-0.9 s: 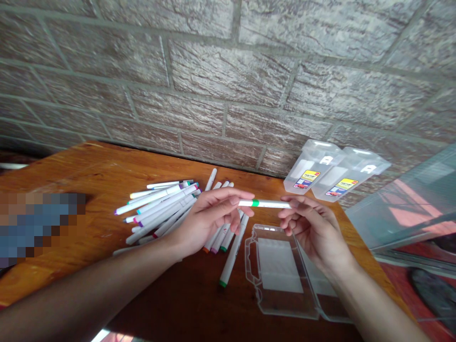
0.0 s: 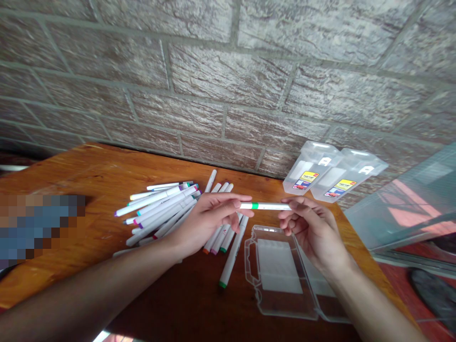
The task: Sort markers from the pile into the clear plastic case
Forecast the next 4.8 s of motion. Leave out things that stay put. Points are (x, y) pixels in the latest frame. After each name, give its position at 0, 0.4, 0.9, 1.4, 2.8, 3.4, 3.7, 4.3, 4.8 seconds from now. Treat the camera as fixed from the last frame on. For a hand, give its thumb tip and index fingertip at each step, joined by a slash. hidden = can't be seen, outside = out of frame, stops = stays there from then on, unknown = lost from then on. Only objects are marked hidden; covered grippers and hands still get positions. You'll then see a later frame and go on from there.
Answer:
white marker with green band: (262, 206) (261, 207) (265, 217) (267, 225) (265, 226) (263, 218) (262, 216) (257, 208) (258, 207)
left hand: (243, 202)/(253, 199) (247, 206)/(252, 203) (252, 216)/(255, 213) (254, 226)/(255, 227) (254, 227)/(255, 228) (253, 216)/(251, 216) (251, 211)/(249, 212) (247, 203)/(245, 207) (247, 201)/(244, 207)
right hand: (290, 203)/(285, 202) (290, 204)/(284, 205) (267, 220)/(268, 216) (259, 230)/(263, 225) (259, 232)/(259, 227) (265, 222)/(264, 218) (269, 217)/(267, 214) (281, 208)/(275, 206) (289, 209)/(278, 203)

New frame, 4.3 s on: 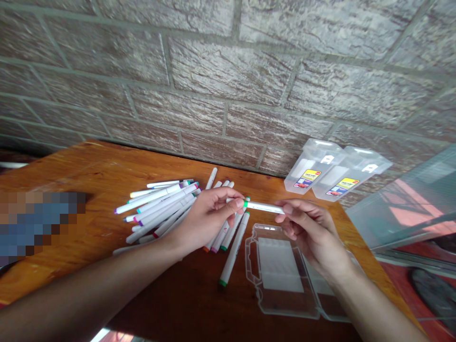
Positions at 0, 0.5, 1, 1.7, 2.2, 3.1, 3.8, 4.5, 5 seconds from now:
white marker with green band: (259, 206) (260, 205) (260, 205) (264, 204) (263, 203) (270, 204) (270, 205) (270, 210) (269, 213)
left hand: (248, 201)/(246, 205) (248, 200)/(245, 205) (248, 200)/(245, 206) (248, 200)/(248, 203) (248, 200)/(248, 201) (246, 204)/(258, 198) (253, 216)/(265, 199) (246, 205)/(261, 206) (249, 209)/(262, 213)
right hand: (283, 206)/(277, 204) (291, 207)/(279, 201) (294, 208)/(280, 200) (299, 204)/(285, 198) (299, 206)/(285, 198) (296, 199)/(288, 196) (294, 200)/(287, 198) stops

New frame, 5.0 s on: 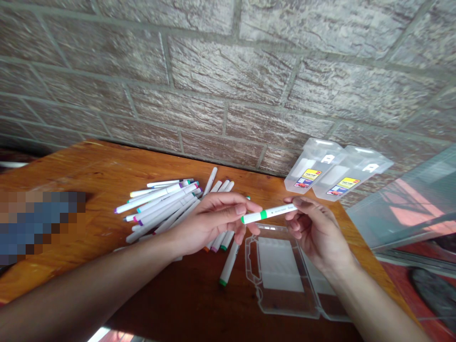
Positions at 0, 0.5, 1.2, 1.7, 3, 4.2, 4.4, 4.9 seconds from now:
left hand: (249, 208)/(262, 213) (252, 219)/(264, 209) (254, 222)/(263, 205) (250, 212)/(262, 205) (255, 226)/(264, 208) (248, 199)/(254, 199) (251, 205)/(255, 199) (250, 206)/(251, 203)

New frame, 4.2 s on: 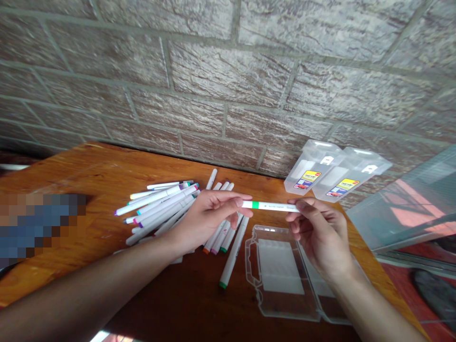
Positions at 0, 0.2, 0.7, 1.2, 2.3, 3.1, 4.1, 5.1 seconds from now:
white marker with green band: (266, 206) (267, 206) (264, 208) (266, 218) (268, 233) (268, 228) (258, 217) (252, 207)
left hand: (247, 201)/(254, 200) (250, 207)/(255, 201) (250, 208)/(250, 205) (255, 216)/(251, 214) (256, 233)/(259, 235) (258, 227)/(257, 228) (248, 205)/(246, 210) (239, 195)/(236, 199)
right hand: (296, 201)/(291, 203) (295, 202)/(291, 203) (293, 204)/(288, 207) (269, 223)/(269, 216) (258, 238)/(260, 239) (260, 233)/(258, 226) (267, 223)/(262, 218) (281, 220)/(270, 208)

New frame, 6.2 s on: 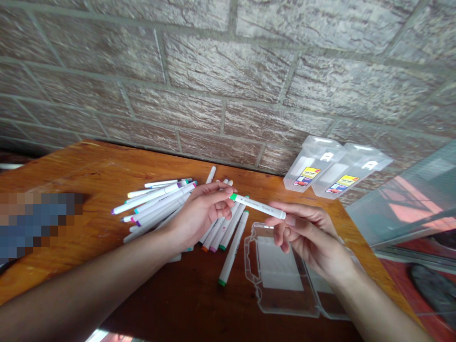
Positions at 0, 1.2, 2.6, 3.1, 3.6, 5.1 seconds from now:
white marker with green band: (252, 203) (254, 223) (261, 244) (261, 245) (262, 246) (258, 232)
left hand: (237, 191)/(235, 193) (254, 228)/(261, 217) (259, 247)/(271, 240) (259, 248)/(270, 240) (259, 249)/(271, 241) (259, 240)/(264, 227)
right hand: (288, 219)/(276, 202) (258, 230)/(250, 224) (260, 230)/(249, 228) (260, 231)/(248, 228) (261, 230)/(249, 228) (258, 234)/(247, 228)

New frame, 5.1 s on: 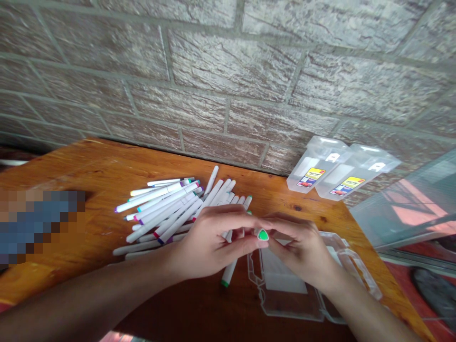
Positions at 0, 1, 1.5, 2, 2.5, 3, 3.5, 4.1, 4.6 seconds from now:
white marker with green band: (262, 234) (274, 220) (271, 249) (268, 258) (269, 258) (280, 216) (264, 224) (276, 244) (271, 253)
left hand: (264, 241)/(269, 229) (257, 229)/(258, 227) (261, 241)/(262, 237) (266, 247)/(263, 242) (263, 247)/(263, 242) (258, 226)/(258, 227) (255, 208)/(251, 209) (262, 241)/(268, 227) outside/(275, 314)
right hand: (262, 235)/(251, 229) (283, 221)/(283, 214) (270, 268)/(272, 243) (266, 272)/(261, 252) (267, 275)/(265, 253) (295, 212)/(295, 212) (269, 235)/(272, 232) (269, 234)/(262, 200) (262, 238)/(264, 225)

